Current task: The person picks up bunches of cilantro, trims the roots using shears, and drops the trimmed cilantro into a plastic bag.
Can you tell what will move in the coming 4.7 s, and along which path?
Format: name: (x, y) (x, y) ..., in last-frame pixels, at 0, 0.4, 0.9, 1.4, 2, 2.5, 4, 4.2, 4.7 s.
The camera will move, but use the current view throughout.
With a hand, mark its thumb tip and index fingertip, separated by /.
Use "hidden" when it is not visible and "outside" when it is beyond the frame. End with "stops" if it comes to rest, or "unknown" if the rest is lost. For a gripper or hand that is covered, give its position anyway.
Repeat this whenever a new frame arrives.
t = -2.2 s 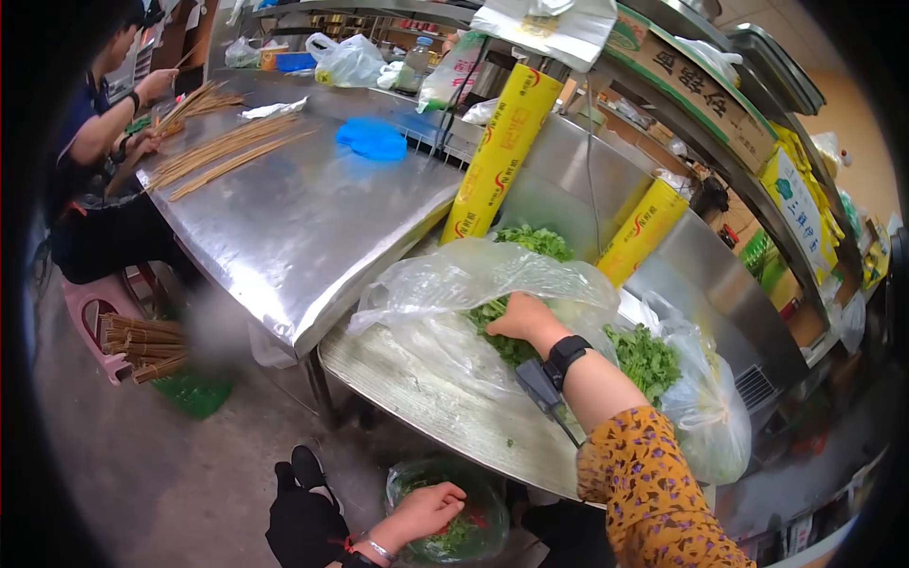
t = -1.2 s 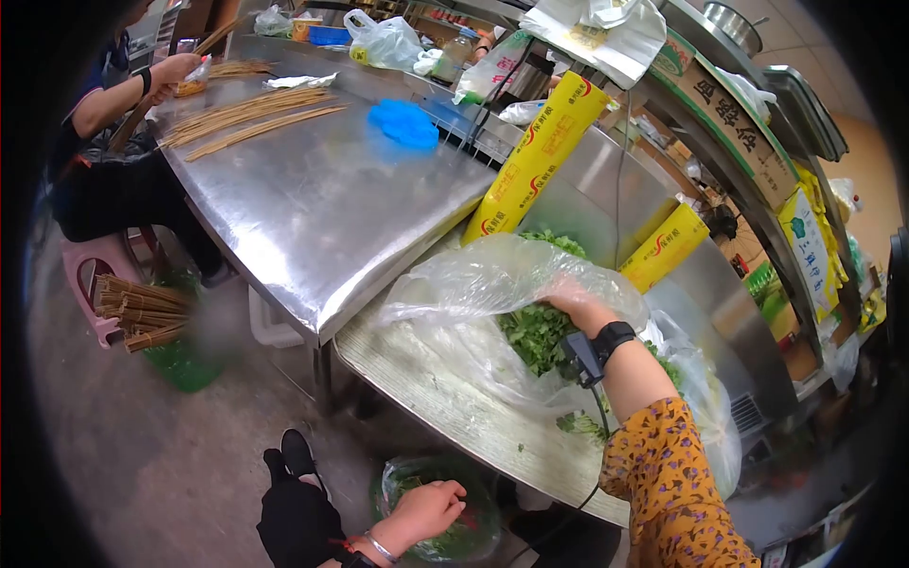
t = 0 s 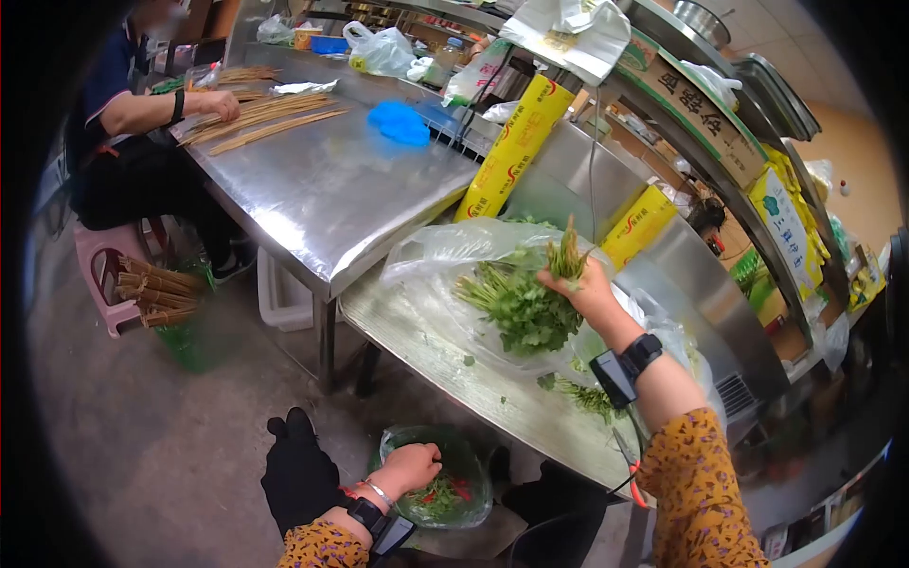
bunch of cilantro with roots: (554, 295) (601, 335) (469, 518) (456, 525) (453, 519) (455, 520) (447, 519) (450, 519) (458, 519)
left hand: (439, 465)/(434, 458) (430, 453)/(428, 447) (478, 514)/(468, 484) (468, 528)/(463, 513) (459, 523)/(453, 511) (449, 523)/(447, 514) (448, 528)/(444, 515) (447, 529)/(444, 515) (455, 526)/(449, 509)
right hand: (542, 279)/(549, 271) (638, 267)/(616, 264) (466, 492)/(456, 485) (471, 519)/(462, 494) (473, 503)/(469, 501) (475, 505)/(486, 473) (472, 494)/(474, 494) (477, 493)/(476, 487) (529, 465)/(520, 465)

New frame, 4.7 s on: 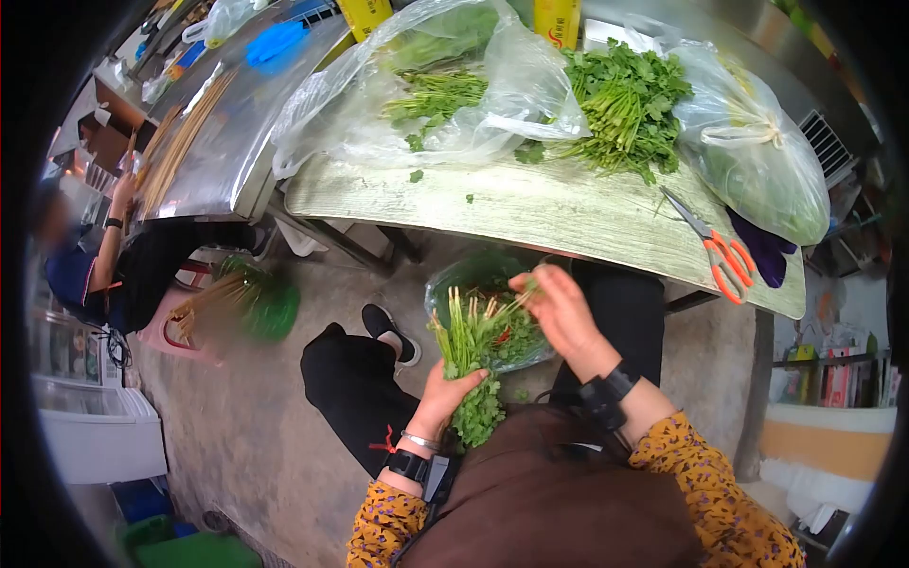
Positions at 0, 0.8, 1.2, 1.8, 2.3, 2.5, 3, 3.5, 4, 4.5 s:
right hand: (541, 272)/(531, 275) (492, 323)/(485, 317) (498, 342)/(488, 326) (511, 301)/(511, 303) (494, 352)/(488, 339) (495, 352)/(492, 344) (519, 289)/(519, 288) (491, 340)/(496, 339) (496, 330)/(494, 315) (494, 332)/(497, 328)

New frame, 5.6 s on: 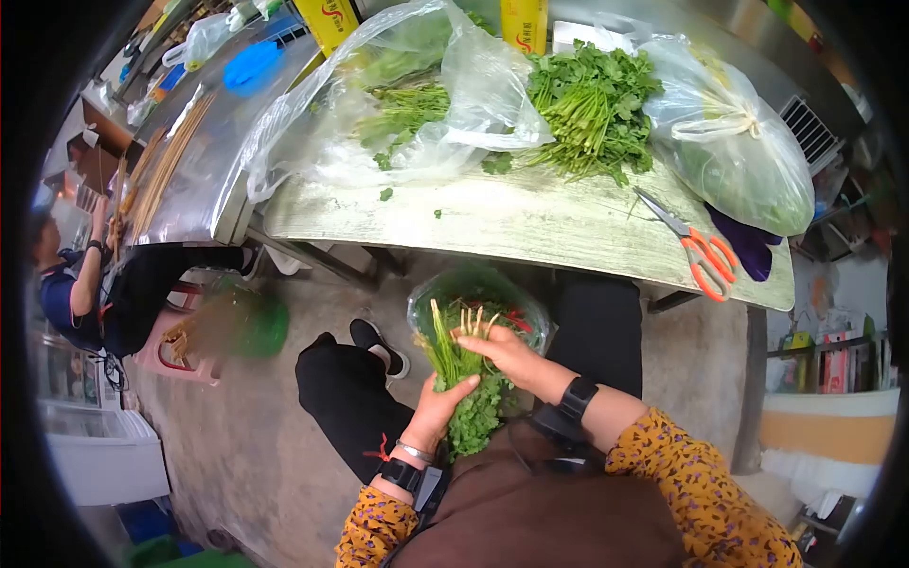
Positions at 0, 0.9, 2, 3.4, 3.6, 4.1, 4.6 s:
left hand: (475, 378)/(471, 361) (454, 376)/(468, 369) (427, 368)/(430, 352) (462, 377)/(474, 381) (461, 375)/(473, 378) (448, 378)/(477, 392) (459, 372)/(468, 369)
right hand: (463, 338)/(452, 331) (458, 354)/(460, 347) (486, 313)/(489, 316) (457, 358)/(462, 351) (466, 351)/(472, 344) (466, 355)/(457, 345) (463, 344)/(463, 331)

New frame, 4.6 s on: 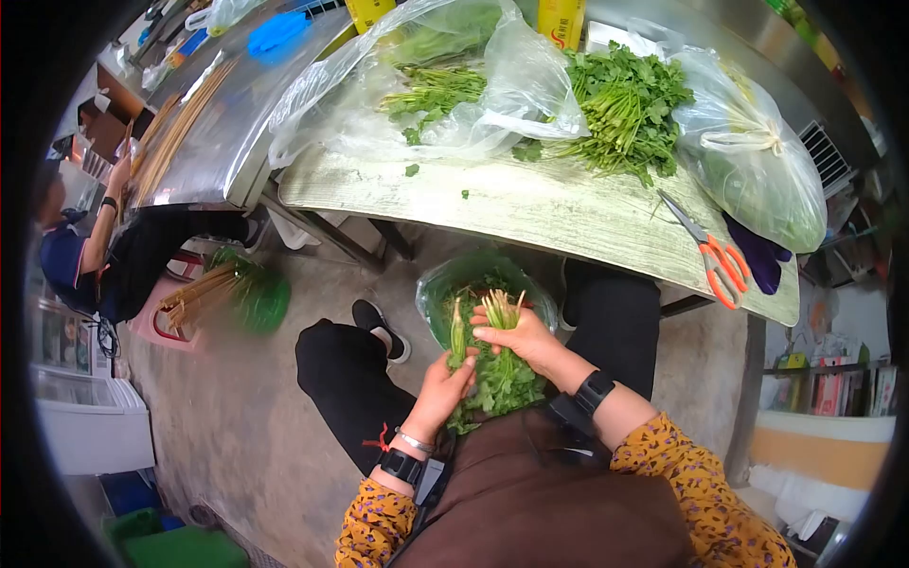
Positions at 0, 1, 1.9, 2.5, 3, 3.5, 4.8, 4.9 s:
bunch of cilantro with roots: (493, 362) (501, 353) (488, 337) (493, 320) (466, 375) (459, 366) (441, 378) (441, 379)
orange-handled shears: (709, 246) (709, 246) (709, 246) (709, 246) (709, 246) (703, 242) (518, 365) (520, 366)
left hand: (471, 358)/(479, 356) (471, 352)/(465, 337) (432, 340)/(430, 329) (407, 346)/(404, 335) (479, 371)/(486, 353) (459, 365)/(467, 352) (435, 353)/(442, 356) (436, 353)/(444, 357)
right hand: (479, 329)/(478, 316) (486, 321)/(482, 315) (486, 294)/(473, 287) (488, 289)/(485, 295) (447, 332)/(446, 313) (718, 262)/(724, 247) (516, 390)/(509, 359) (520, 391)/(513, 360)

